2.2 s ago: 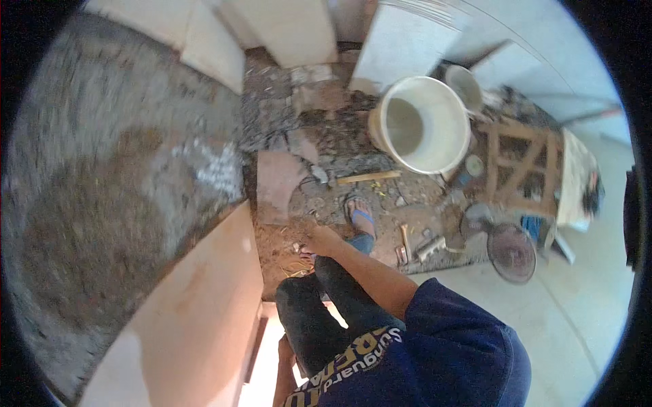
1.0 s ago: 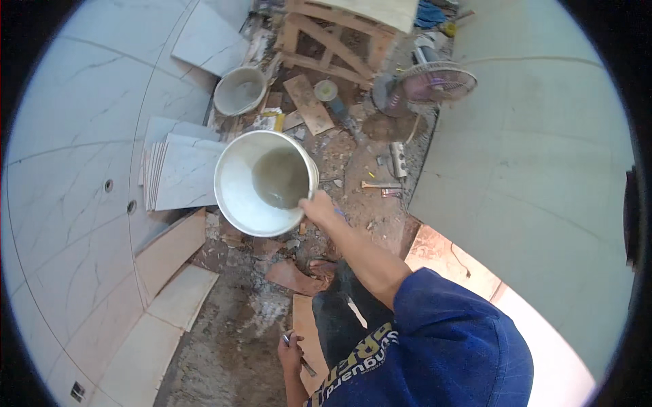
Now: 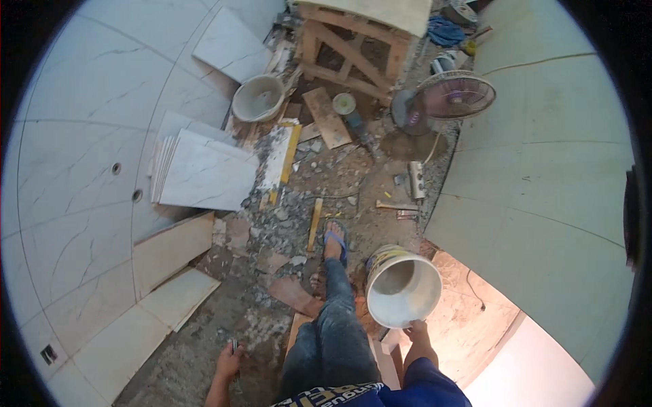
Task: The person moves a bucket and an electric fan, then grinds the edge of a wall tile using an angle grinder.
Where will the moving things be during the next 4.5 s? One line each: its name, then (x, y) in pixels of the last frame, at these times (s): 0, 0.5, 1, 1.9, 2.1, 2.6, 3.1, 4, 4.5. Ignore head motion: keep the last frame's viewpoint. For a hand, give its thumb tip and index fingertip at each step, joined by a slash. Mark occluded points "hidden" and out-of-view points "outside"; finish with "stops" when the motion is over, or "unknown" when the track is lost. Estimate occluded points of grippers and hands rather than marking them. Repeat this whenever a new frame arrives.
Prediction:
purple electric fan: (445, 97) (445, 97) (445, 97) (436, 101) (441, 102) (462, 126) (563, 75) hidden outside
metal chisel: (234, 350) (256, 348) hidden hidden hidden (279, 315) hidden hidden (266, 245)
left hand: (241, 348)/(242, 349) (262, 348)/(261, 345) (287, 352)/(287, 356) (273, 321)/(273, 325) (276, 323)/(277, 326) (283, 305)/(282, 308) (283, 349)/(283, 349) (277, 263)/(272, 261) (271, 241)/(260, 247)
right hand: (409, 318)/(411, 314) (405, 303)/(406, 290) (387, 186)/(386, 175) (437, 86)/(460, 64) (445, 90)/(467, 72) (474, 115)/(500, 100) unknown

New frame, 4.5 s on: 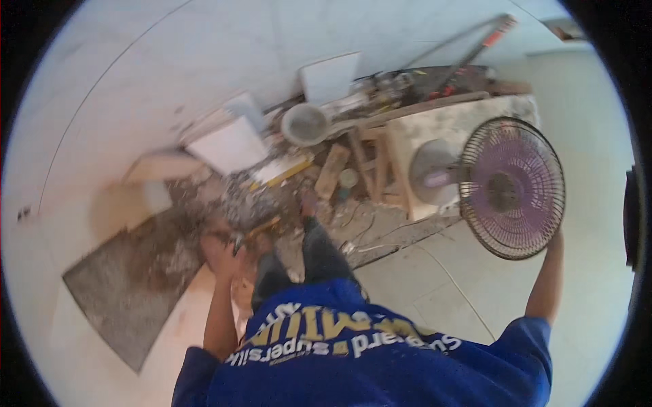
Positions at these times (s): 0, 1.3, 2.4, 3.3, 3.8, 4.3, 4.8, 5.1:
blue angle grinder: (345, 190) (343, 202) (252, 167) (180, 210) (185, 214) (187, 209) (181, 197) (170, 179)
metal chisel: (237, 245) (247, 270) stops
left hand: (243, 249)/(233, 243) (253, 275)/(248, 275) (223, 214)/(231, 215) (205, 242)/(204, 241) (186, 225)/(185, 211) (191, 218)/(194, 204) (209, 191)/(203, 188) (202, 182)/(187, 188)
right hand: (547, 204)/(548, 202) (335, 190)/(342, 196) (254, 176)/(255, 164) (195, 215)/(190, 211) (203, 219)/(195, 216) (202, 215)/(193, 210) (196, 207)/(187, 203) (176, 202)/(168, 188)

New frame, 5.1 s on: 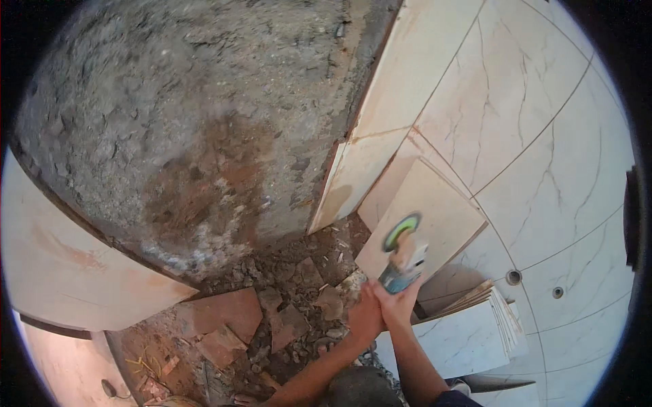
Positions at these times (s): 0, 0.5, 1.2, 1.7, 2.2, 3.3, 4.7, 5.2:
blue angle grinder: (403, 257) (395, 235) (400, 177) (382, 186) (372, 183) (370, 183) (373, 180) (370, 185)
left hand: (385, 314)/(373, 286) (404, 291)/(386, 277) (371, 343)/(376, 345) (347, 290)/(345, 281) (275, 288)/(248, 274) unknown
right hand: (378, 280)/(409, 264) (393, 241)/(389, 230) (390, 197)/(399, 173) (372, 199)/(382, 185) (362, 197)/(375, 181) (360, 197)/(374, 181) (362, 194)/(375, 178) (361, 200)/(372, 187)

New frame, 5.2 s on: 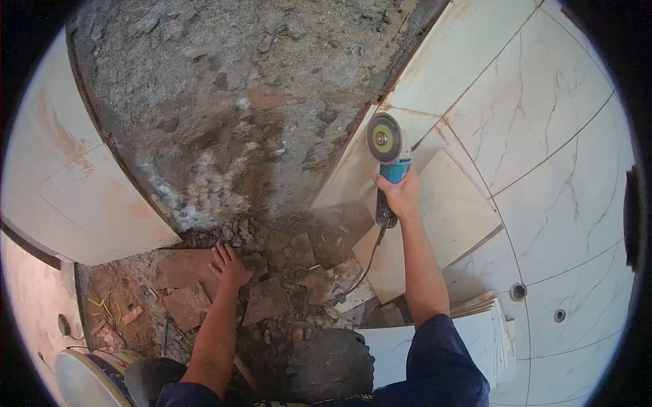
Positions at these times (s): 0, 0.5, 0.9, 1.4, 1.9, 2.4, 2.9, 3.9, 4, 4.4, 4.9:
blue angle grinder: (390, 164) (386, 169) (394, 157) (387, 167) (381, 177) (383, 174) (386, 168) (376, 184) (379, 177) (390, 162) (373, 187)
right hand: (377, 176)/(391, 167) (373, 182)/(389, 168) (379, 169)/(396, 157) (374, 179)/(391, 164) (368, 189)/(385, 174) (369, 187)/(387, 174) (373, 179)/(390, 166) (363, 197)/(382, 184) (367, 190)/(386, 177) (375, 175)/(392, 161) (361, 198)/(379, 184)

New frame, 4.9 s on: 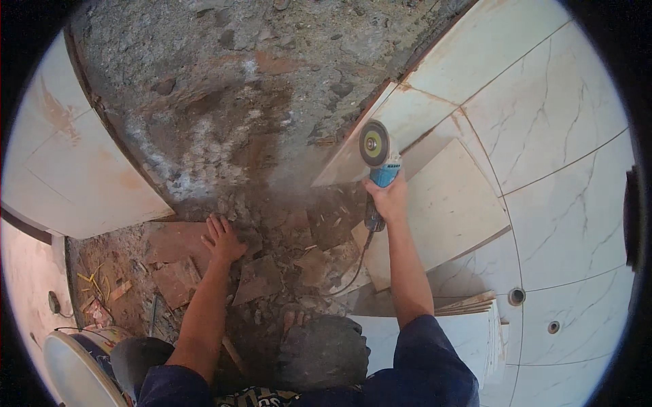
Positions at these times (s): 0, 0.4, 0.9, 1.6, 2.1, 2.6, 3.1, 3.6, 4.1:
blue angle grinder: (381, 169) (372, 178) (359, 164) (371, 181) (373, 177) (376, 175) (384, 167) (371, 178) (372, 173)
right hand: (367, 180)/(387, 167) (359, 189)/(381, 179) (351, 182)/(374, 166) (358, 192)/(377, 178) (359, 188)/(380, 176) (362, 187)/(382, 174) (370, 179)/(387, 167) (359, 188)/(379, 179) (360, 185)/(377, 169)

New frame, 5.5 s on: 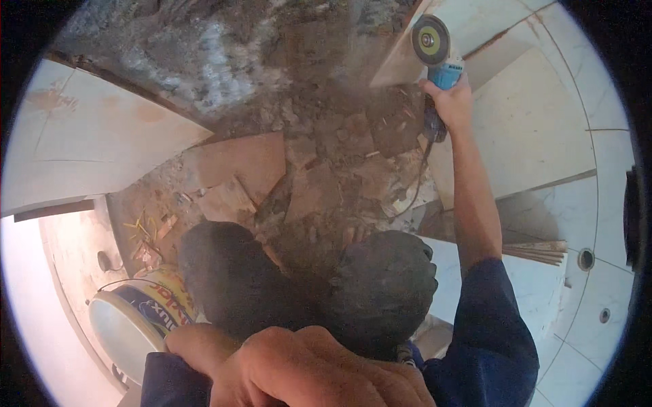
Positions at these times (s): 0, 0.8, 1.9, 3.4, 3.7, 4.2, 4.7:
blue angle grinder: (439, 69) (447, 65) (438, 77) (437, 74) (436, 76) (430, 79) (437, 74)
right hand: (425, 83)/(448, 77) (431, 75)/(454, 67) (423, 89)/(449, 82) (423, 87)/(446, 79) (419, 87)/(443, 77) (415, 92)/(442, 85) (420, 87)/(447, 79)

